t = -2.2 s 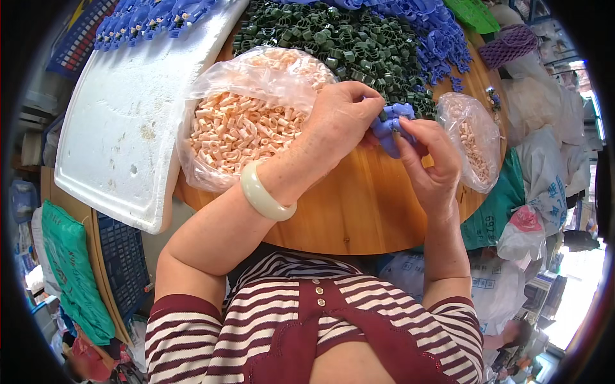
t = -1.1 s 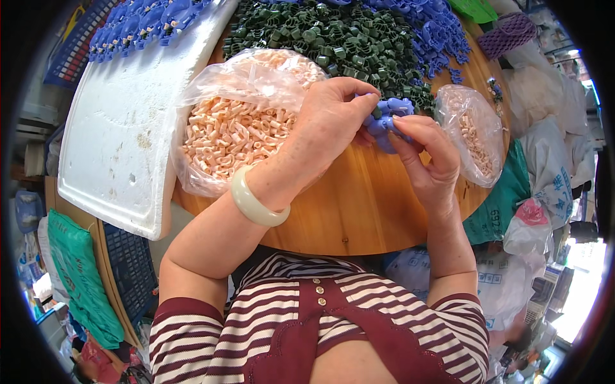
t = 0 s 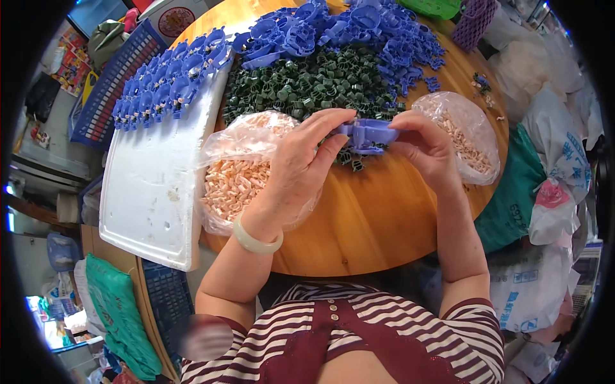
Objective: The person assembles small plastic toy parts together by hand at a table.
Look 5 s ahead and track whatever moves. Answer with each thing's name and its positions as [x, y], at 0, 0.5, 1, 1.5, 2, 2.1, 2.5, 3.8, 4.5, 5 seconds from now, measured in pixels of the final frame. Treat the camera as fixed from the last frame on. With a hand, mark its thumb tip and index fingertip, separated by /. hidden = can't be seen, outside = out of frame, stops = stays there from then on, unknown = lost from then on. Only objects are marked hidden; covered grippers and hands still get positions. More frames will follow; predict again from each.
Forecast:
blue plastic toy shell: [367, 134] [362, 122] [160, 105] [198, 91] [196, 85] [196, 87] [195, 92] stops
blue plastic toy shell: hidden hidden hidden hidden hidden hidden hidden [328, 102] [334, 111] [345, 111]
small dark green plastic clip: hidden hidden hidden hidden hidden hidden hidden [356, 162] [362, 180] [360, 180]
left hand: [339, 138]/[352, 112] [335, 139]/[339, 102] [164, 125]/[149, 108] [204, 104]/[188, 88] [201, 97]/[185, 81] [215, 78]/[206, 67] [267, 58]/[271, 57] [312, 107]/[329, 98] [323, 114]/[340, 110] [325, 115]/[349, 102]
right hand: [392, 145]/[391, 129] [397, 142]/[396, 126] [388, 147]/[381, 135] [377, 151]/[370, 144] [374, 157]/[366, 150] [372, 159]/[364, 152] [371, 162]/[365, 155] [362, 167]/[357, 157] [375, 181]/[368, 170] [368, 185]/[371, 178]

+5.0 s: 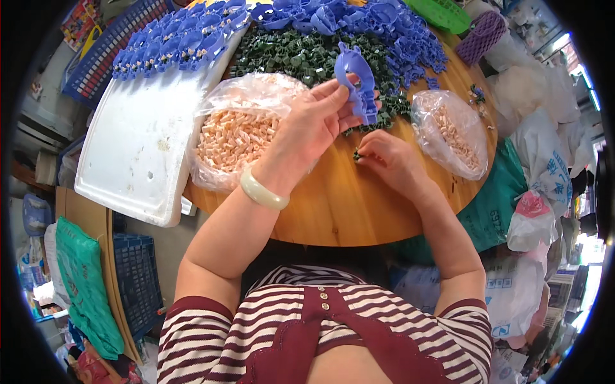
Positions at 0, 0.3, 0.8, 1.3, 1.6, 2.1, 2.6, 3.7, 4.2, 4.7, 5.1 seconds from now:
blue plastic toy shell: [357, 84] [366, 85] [369, 87] [368, 89] [365, 91] [373, 94] [378, 94] [382, 108] [381, 106] [380, 100] [382, 101]
small dark green plastic clip: [357, 155] [401, 122] [381, 107] [373, 118] [367, 118] hidden hidden [381, 136] [382, 136] hidden hidden
left hand: [338, 82]/[360, 77] [353, 91]/[367, 76] [360, 102]/[367, 76] [352, 98]/[371, 88] [347, 98]/[367, 92] [367, 95]/[378, 94] [371, 99]/[377, 101] [364, 108]/[385, 102] [368, 114]/[385, 103] [371, 118]/[377, 88] [374, 127]/[374, 84]
right hand: [364, 160]/[367, 153] [401, 127]/[407, 125] [378, 119]/[382, 113] [366, 136]/[378, 117] [366, 142]/[375, 116] [274, 129]/[265, 127] [261, 122]/[248, 119] [393, 127]/[388, 122] [391, 128]/[383, 121] [391, 129]/[394, 119] [393, 134]/[397, 126]

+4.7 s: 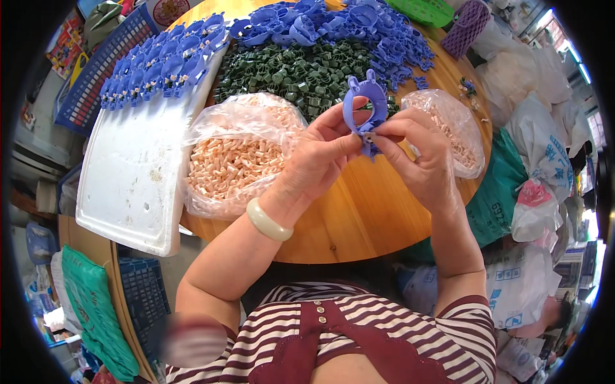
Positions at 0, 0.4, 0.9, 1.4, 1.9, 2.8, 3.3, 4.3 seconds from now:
blue plastic toy shell: [366, 112] [367, 114] [368, 115] [368, 116] [358, 112] [361, 117] [366, 118] [375, 123]
small dark green plastic clip: hidden hidden hidden hidden [366, 137] [369, 143] [376, 145] hidden
peach plastic connector piece: [368, 137] [367, 140] [367, 142] [364, 143] [357, 132] [361, 135] [367, 140] [378, 149]
tiny peach plastic pin: hidden hidden hidden hidden hidden [434, 132] [399, 120] [384, 136]
left hand: [358, 133]/[362, 99] [361, 143]/[358, 95] [363, 148]/[357, 97] [363, 143]/[363, 101] [350, 126]/[358, 103] [353, 130]/[361, 108] [359, 135]/[362, 105] [371, 153]/[367, 104]
right hand: [380, 142]/[382, 131] [382, 147]/[385, 139] [378, 144]/[383, 143] [376, 143]/[377, 142] [448, 137]/[445, 129] [440, 133]/[437, 128] [414, 128]/[408, 118] [392, 142]/[395, 138]

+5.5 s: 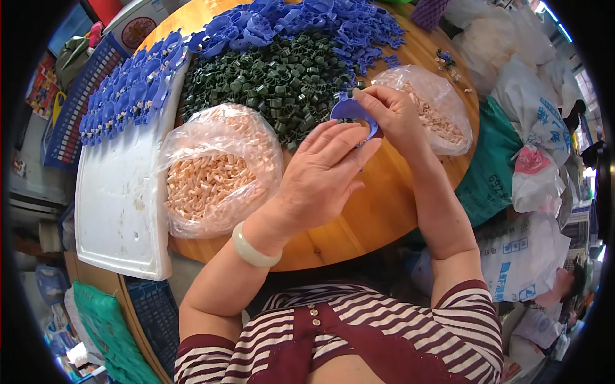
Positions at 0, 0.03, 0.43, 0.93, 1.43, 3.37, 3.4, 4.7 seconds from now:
blue plastic toy shell: [353, 119] [352, 120] [353, 126] [346, 127] [337, 132] [340, 142] [340, 142] [346, 145]
small dark green plastic clip: hidden hidden hidden hidden [324, 136] [327, 142] [327, 142] [333, 145]
left hand: [353, 178]/[370, 142] [352, 177]/[371, 143] [357, 176]/[372, 147] [323, 143]/[336, 115] [312, 130]/[319, 112] [319, 131]/[327, 121] stops
right hand: [359, 93]/[356, 104] [358, 93]/[356, 104] [356, 101]/[355, 109] [355, 103]/[353, 111] [351, 116]/[359, 123] [347, 132]/[332, 115] [347, 132]/[333, 115] [371, 68]/[369, 62]

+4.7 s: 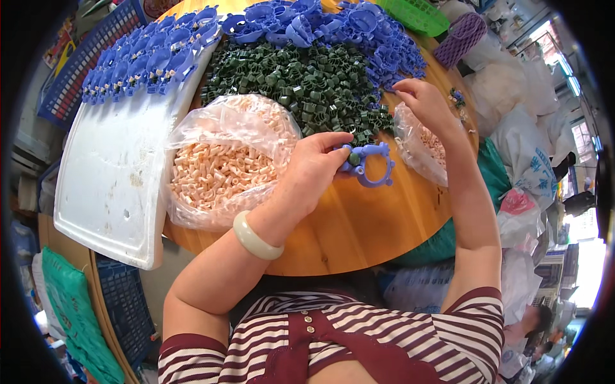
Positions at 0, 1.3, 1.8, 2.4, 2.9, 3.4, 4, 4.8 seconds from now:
blue plastic toy shell: [366, 162] [362, 157] [359, 149] [364, 153] [363, 154] [363, 157] [364, 158] [368, 149]
small dark green plastic clip: [354, 159] [350, 152] [350, 150] [351, 150] [351, 152] [351, 153] [353, 154] [353, 145]
left hand: [347, 148]/[353, 138] [343, 141]/[349, 134] [341, 136]/[346, 131] [343, 137]/[346, 131] [345, 139]/[347, 130] [346, 141]/[347, 132] [347, 141]/[349, 132] [345, 134]/[352, 120]
right hand: [398, 95]/[395, 88] [384, 159]/[370, 138] [374, 164]/[362, 146] [372, 178]/[369, 154] [372, 177]/[369, 157] [369, 178]/[363, 159] [370, 176]/[364, 159] [399, 148]/[396, 130]

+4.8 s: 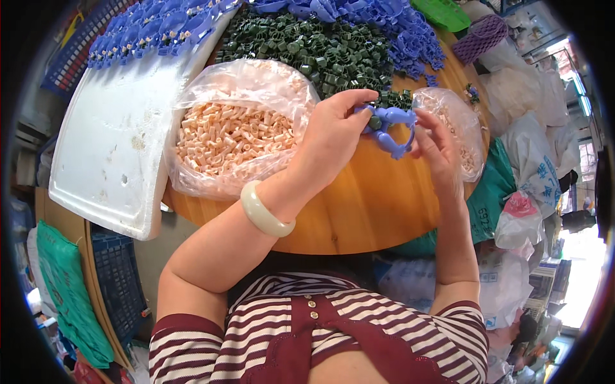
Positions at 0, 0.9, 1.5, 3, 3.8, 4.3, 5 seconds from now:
blue plastic toy shell: [390, 128] [395, 130] [103, 58] [84, 73] stops
blue plastic toy shell: hidden hidden hidden hidden [411, 86] [400, 111] [377, 88]
left hand: [370, 109]/[376, 97] [372, 137]/[380, 104] [91, 74]/[82, 65] outside [390, 68]/[396, 69] [404, 116]/[404, 106] [366, 89]/[373, 78]
right hand: [420, 132]/[418, 113] [416, 148]/[422, 122] [406, 146]/[401, 133] [397, 151]/[393, 145] [414, 134]/[415, 110] [402, 145]/[411, 126] [391, 128]/[394, 120]

